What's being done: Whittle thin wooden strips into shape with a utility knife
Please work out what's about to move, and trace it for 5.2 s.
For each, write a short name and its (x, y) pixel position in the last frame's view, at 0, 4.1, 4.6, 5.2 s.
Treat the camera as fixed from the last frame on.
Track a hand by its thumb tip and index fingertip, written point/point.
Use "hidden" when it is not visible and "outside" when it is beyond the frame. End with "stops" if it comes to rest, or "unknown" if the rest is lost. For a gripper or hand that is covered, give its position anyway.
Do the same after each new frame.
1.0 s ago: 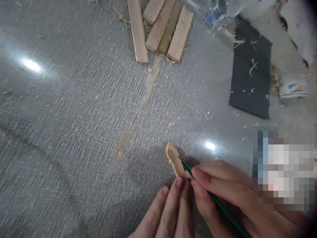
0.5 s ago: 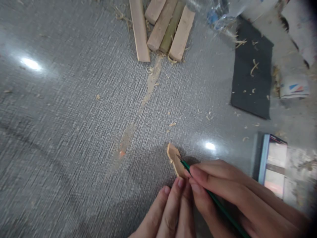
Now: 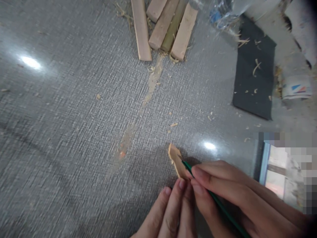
pointed pale wooden strip: (180, 169) hidden (187, 188) (197, 152)
green utility knife: (219, 203) (229, 219) (225, 221) (251, 201)
right hand: (201, 183)/(193, 183) (207, 190)/(196, 194) (207, 191)/(199, 198) (207, 165)/(208, 157)

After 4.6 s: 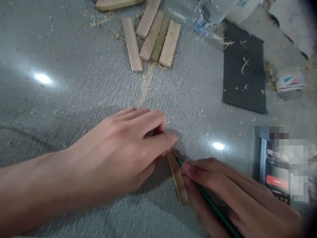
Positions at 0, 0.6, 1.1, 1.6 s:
pointed pale wooden strip: (177, 176) (186, 145) (222, 157) hidden
green utility knife: (210, 202) (235, 184) hidden hidden
left hand: (159, 146)/(165, 150) (165, 147)/(163, 145) (177, 155)/(177, 146) unknown
right hand: (196, 179)/(188, 184) (198, 157)/(196, 148) (235, 167)/(251, 162) unknown

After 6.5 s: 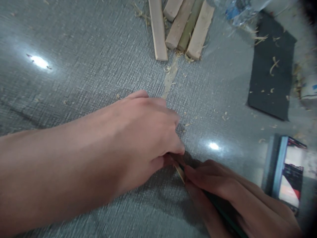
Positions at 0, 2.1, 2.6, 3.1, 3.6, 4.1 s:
pointed pale wooden strip: (180, 173) (183, 182) (187, 188) (182, 175) stops
green utility knife: hidden (217, 219) (221, 216) (232, 226) (229, 224) (221, 214)
left hand: (170, 147)/(167, 163) (176, 164)/(178, 167) (183, 148)/(174, 156) outside/(194, 206) outside/(192, 208) outside/(194, 210)

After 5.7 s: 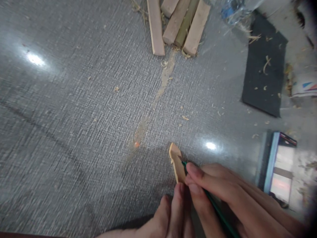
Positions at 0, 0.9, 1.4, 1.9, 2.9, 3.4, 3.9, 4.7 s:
green utility knife: (214, 206) hidden hidden (215, 203) hidden hidden (287, 199) hidden
left hand: (183, 224)/(193, 202) (179, 226)/(191, 202) (178, 223)/(190, 201) (181, 222)/(191, 203) (185, 222)/(192, 203) (179, 219)/(191, 205) outside/(188, 209) unknown

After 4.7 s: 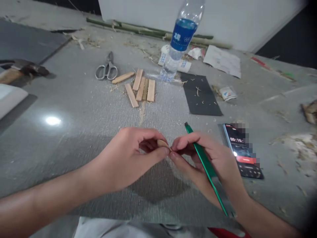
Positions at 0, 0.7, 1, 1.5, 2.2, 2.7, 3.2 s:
pointed pale wooden strip: (167, 148) (172, 141) (171, 142) (167, 150) (170, 157) (170, 153) (172, 153)
green utility knife: (209, 169) (204, 148) (202, 152) (193, 156) (191, 163) (191, 158) (194, 160)
left hand: (166, 146)/(170, 154) (160, 131)/(166, 147) (161, 135)/(167, 143) (156, 150)/(163, 137) (154, 142)/(158, 144) (150, 144)/(151, 147) (157, 143)/(157, 142)
right hand: (172, 154)/(178, 150) (178, 142)/(179, 142) (175, 145)/(172, 144) (168, 154)/(162, 147) (166, 159)/(159, 148) (164, 151)/(157, 143) (166, 150)/(159, 142)

